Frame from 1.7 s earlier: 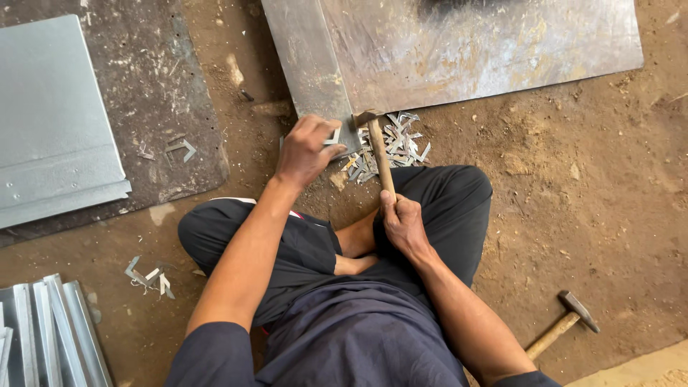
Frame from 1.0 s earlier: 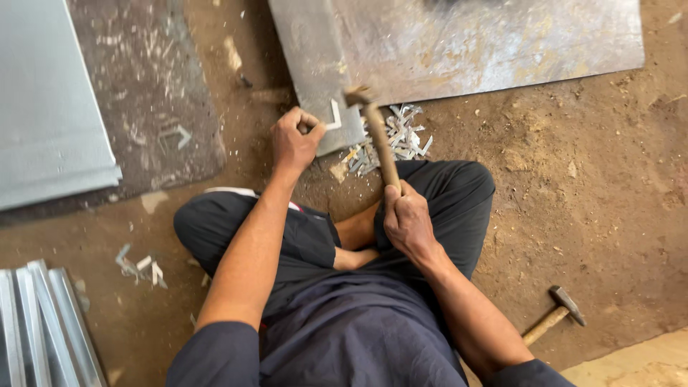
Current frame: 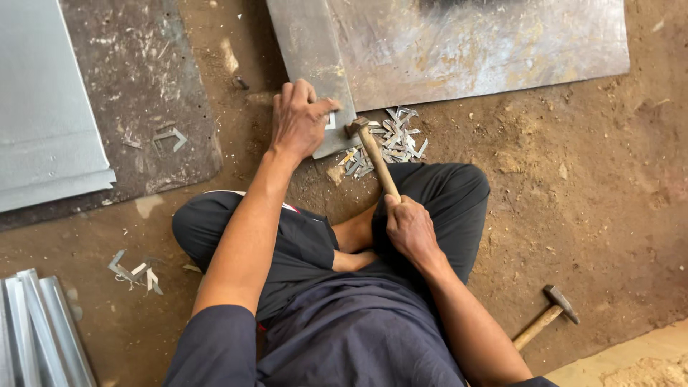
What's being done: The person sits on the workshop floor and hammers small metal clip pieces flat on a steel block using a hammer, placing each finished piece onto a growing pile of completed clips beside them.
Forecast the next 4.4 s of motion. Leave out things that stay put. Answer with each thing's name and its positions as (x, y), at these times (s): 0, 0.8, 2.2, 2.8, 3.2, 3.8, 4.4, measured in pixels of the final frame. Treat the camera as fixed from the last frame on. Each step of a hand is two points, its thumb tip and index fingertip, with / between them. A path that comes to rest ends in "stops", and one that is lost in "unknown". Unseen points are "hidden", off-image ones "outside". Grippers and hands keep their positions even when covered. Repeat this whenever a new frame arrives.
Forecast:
wooden-handled hammer: (375, 158) (367, 151) (357, 159) (363, 155) (366, 151) (368, 160) (372, 154)
L-shaped metal clip: hidden hidden (273, 135) (299, 109) (324, 122) (318, 122) (326, 125)
left hand: (325, 114)/(336, 111) (315, 118)/(308, 117) (279, 147)/(269, 120) (298, 109)/(296, 105) (308, 116)/(303, 115) (307, 117)/(303, 116) (313, 119)/(317, 105)
right hand: (388, 203)/(397, 219) (380, 194)/(388, 208) (371, 196)/(381, 215) (376, 192)/(385, 212) (380, 196)/(387, 211) (377, 200)/(384, 214) (385, 195)/(390, 211)

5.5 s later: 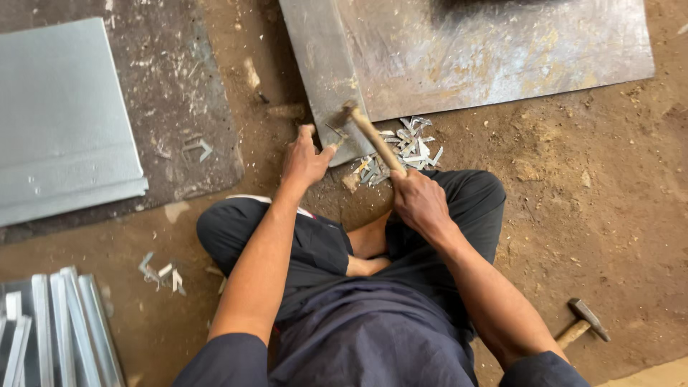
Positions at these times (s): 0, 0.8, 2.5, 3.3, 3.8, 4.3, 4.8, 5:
wooden-handled hammer: (376, 141) (371, 171) hidden hidden (369, 147) (380, 146) (389, 163) (387, 157)
L-shaped metal clip: hidden hidden (246, 99) (329, 117) (342, 122) (343, 122) (344, 124) (347, 133)
left hand: (334, 145)/(316, 131) (201, 167)/(192, 156) (232, 120)/(234, 114) (322, 118)/(316, 114) (326, 121)/(323, 117) (326, 124)/(323, 120) (334, 125)/(335, 120) (339, 130)/(336, 111)
right hand: (393, 177)/(403, 187) (384, 212)/(384, 218) unknown

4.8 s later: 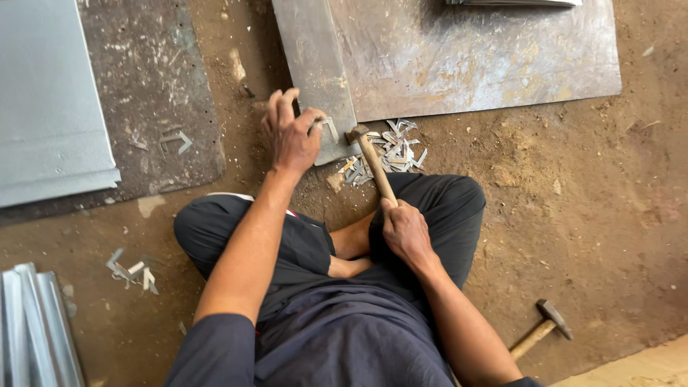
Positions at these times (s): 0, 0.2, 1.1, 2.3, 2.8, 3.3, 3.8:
wooden-handled hammer: (374, 166) (372, 160) (353, 148) (358, 169) (361, 167) stops
L-shaped metal clip: (330, 125) (333, 134) (333, 138) hidden hidden hidden hidden
L-shaped metal clip: hidden hidden hidden hidden (183, 332) (184, 335) (139, 236)
left hand: (320, 125)/(321, 119) (325, 131)/(322, 111) (334, 148)/(309, 129) (143, 185)/(129, 174) (192, 323)/(166, 330) (201, 329)/(179, 337) (150, 236)/(139, 237)
right hand: (385, 200)/(393, 219) (383, 197)/(391, 217) (366, 186)/(377, 198) (368, 206)/(373, 217) (369, 202)/(384, 217) stops

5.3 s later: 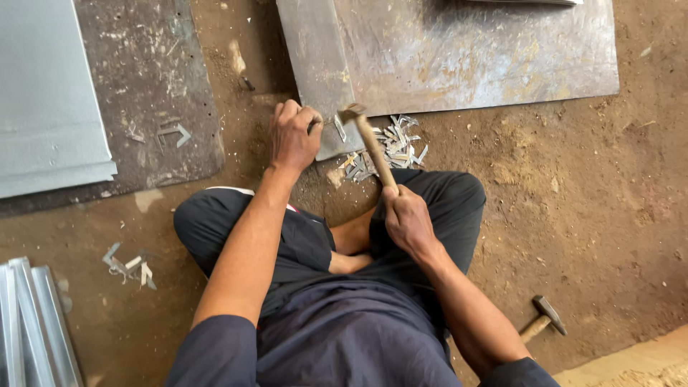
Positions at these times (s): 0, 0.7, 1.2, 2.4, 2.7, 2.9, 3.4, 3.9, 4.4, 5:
wooden-handled hammer: (373, 148) (372, 161) (368, 151) (360, 171) (357, 167) (360, 164) (359, 166) (357, 166) (356, 161) (355, 154)
L-shaped metal clip: (337, 123) (327, 134) (324, 135) hidden hidden hidden hidden hidden hidden hidden
left hand: (319, 123)/(317, 122) (317, 119)/(329, 116) (321, 144)/(313, 139) (366, 123)/(361, 116) (218, 144)/(205, 129) (134, 245)/(121, 244) (201, 348)/(191, 356) (197, 342)/(183, 329) (181, 318)/(171, 317) (276, 114)/(283, 101)
right hand: (388, 190)/(391, 205) (381, 199)/(388, 216) (377, 191)/(383, 205) (366, 201)/(373, 216) (368, 205)/(374, 220) (369, 202)/(377, 220) (367, 202)/(381, 220) (369, 201)/(379, 214) unknown

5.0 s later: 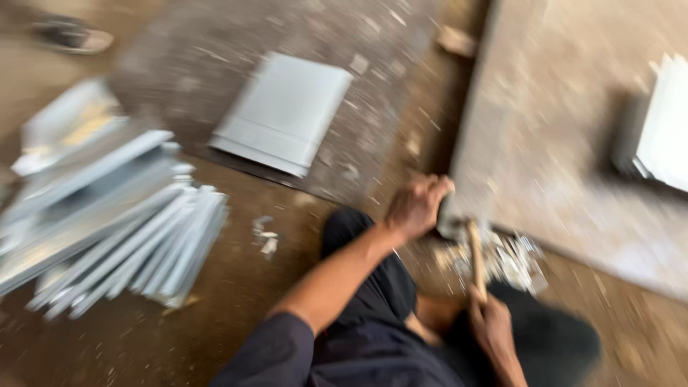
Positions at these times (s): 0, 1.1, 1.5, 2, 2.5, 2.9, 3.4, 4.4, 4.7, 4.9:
wooden-handled hammer: (476, 259) (498, 250) (494, 237) (499, 265) (491, 249) (501, 261) (481, 269) (480, 238) (486, 216) (491, 195)
L-shaped metal clip: hidden (474, 221) (475, 223) (476, 221) (472, 218) (475, 219) (464, 203) hidden hidden hidden
left hand: (436, 193)/(447, 187) (458, 228)/(453, 225) (461, 226)/(457, 223) (467, 212)/(477, 211) (457, 215)/(451, 212) (456, 215)/(451, 213) (443, 198)/(446, 193) (321, 198)/(337, 206) (376, 232)/(401, 258) (462, 302)/(489, 339)
right hand: (471, 287)/(474, 307) (487, 293)/(487, 314) (485, 278)/(486, 299) (490, 307)/(488, 331) (483, 293)/(484, 308) (490, 305)/(485, 323) (472, 306)/(474, 327) (461, 236)/(467, 250) unknown

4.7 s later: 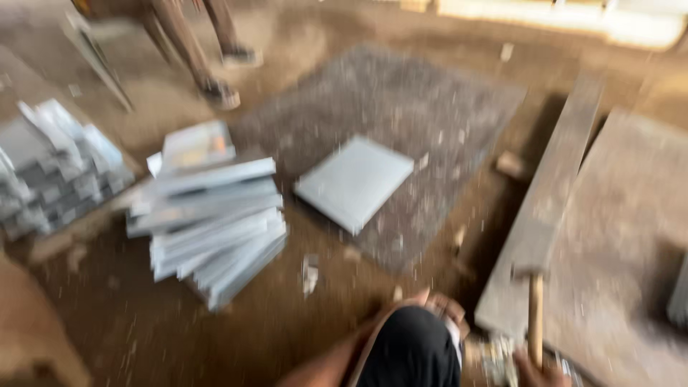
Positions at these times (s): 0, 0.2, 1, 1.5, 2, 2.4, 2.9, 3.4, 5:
wooden-handled hammer: (531, 320) (539, 297) outside outside outside outside outside outside hidden
left hand: (427, 296)/(445, 326) (500, 382)/outside (445, 333)/(454, 362) (452, 337)/(458, 372) (432, 343)/(441, 384) (448, 353)/outside outside outside (340, 275)/(327, 257)

